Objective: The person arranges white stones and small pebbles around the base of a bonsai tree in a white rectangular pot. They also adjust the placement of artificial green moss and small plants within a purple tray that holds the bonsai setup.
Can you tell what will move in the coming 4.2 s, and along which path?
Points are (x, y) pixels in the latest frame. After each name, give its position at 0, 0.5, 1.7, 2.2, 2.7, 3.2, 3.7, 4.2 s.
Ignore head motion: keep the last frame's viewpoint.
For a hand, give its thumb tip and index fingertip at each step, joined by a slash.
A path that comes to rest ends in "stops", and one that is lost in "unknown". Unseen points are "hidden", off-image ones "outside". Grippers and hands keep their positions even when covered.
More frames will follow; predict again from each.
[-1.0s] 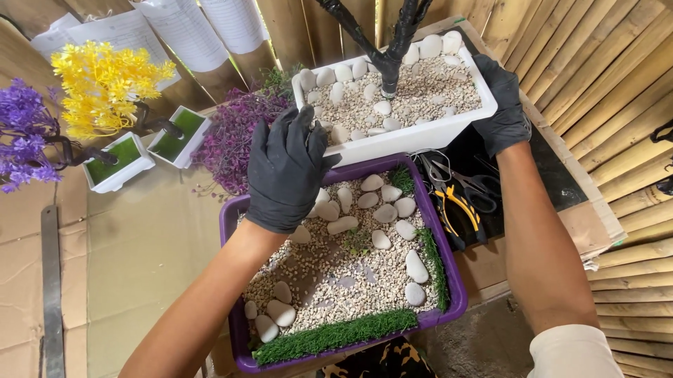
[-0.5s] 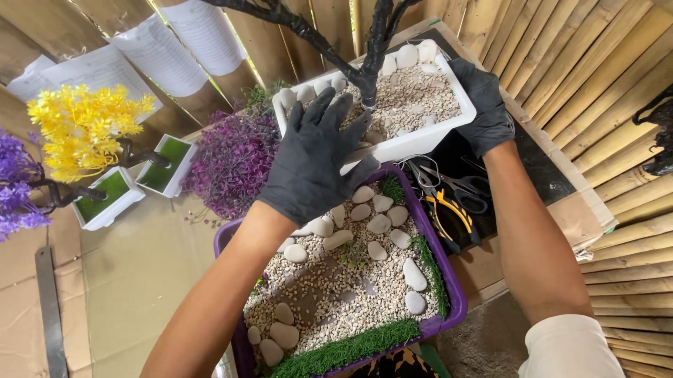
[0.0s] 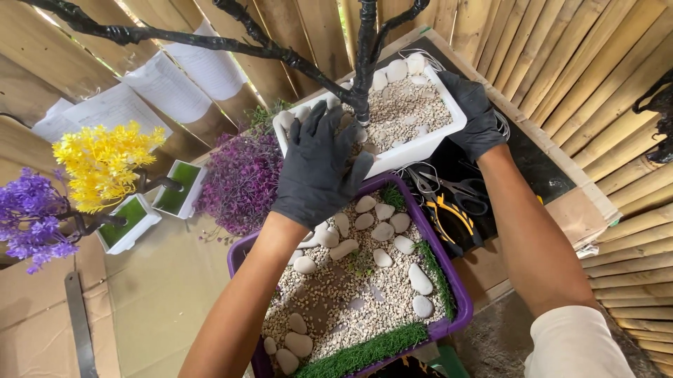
white rectangular pot with black bonsai tree: (370, 119) (370, 122) (368, 133) stops
short piece of thin silver wire: hidden hidden hidden hidden hidden hidden (428, 172) (454, 171)
left hand: (371, 154)/(360, 123) (349, 103)/(334, 85) (352, 86)/(348, 85) (344, 78)/(340, 78) (337, 78)/(335, 77) (339, 80)/(338, 80) (328, 80)/(334, 95) (339, 85)/(335, 105)
right hand: (437, 89)/(437, 88) (430, 83)/(431, 81) (470, 37)/(480, 34) (341, 78)/(359, 51) (372, 64)/(384, 35) (430, 116)/(436, 103) (436, 175)/(438, 169) (455, 180)/(457, 168)

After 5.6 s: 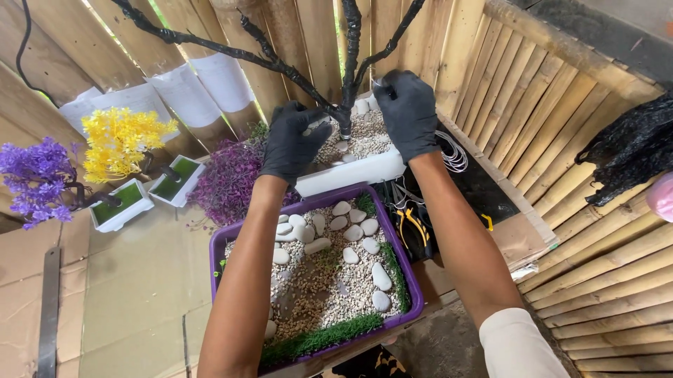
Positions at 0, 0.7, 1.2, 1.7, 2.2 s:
short piece of thin silver wire: (375, 82) (360, 98) (355, 104) stops
left hand: (331, 127)/(327, 112) (335, 126)/(339, 118) (330, 119)/(327, 110) (331, 119)/(325, 115) (324, 118)/(330, 119)
right hand: (374, 83)/(380, 85) (373, 96)/(374, 93) (360, 102)/(361, 101) (360, 108)/(361, 107) (361, 108)/(366, 115)

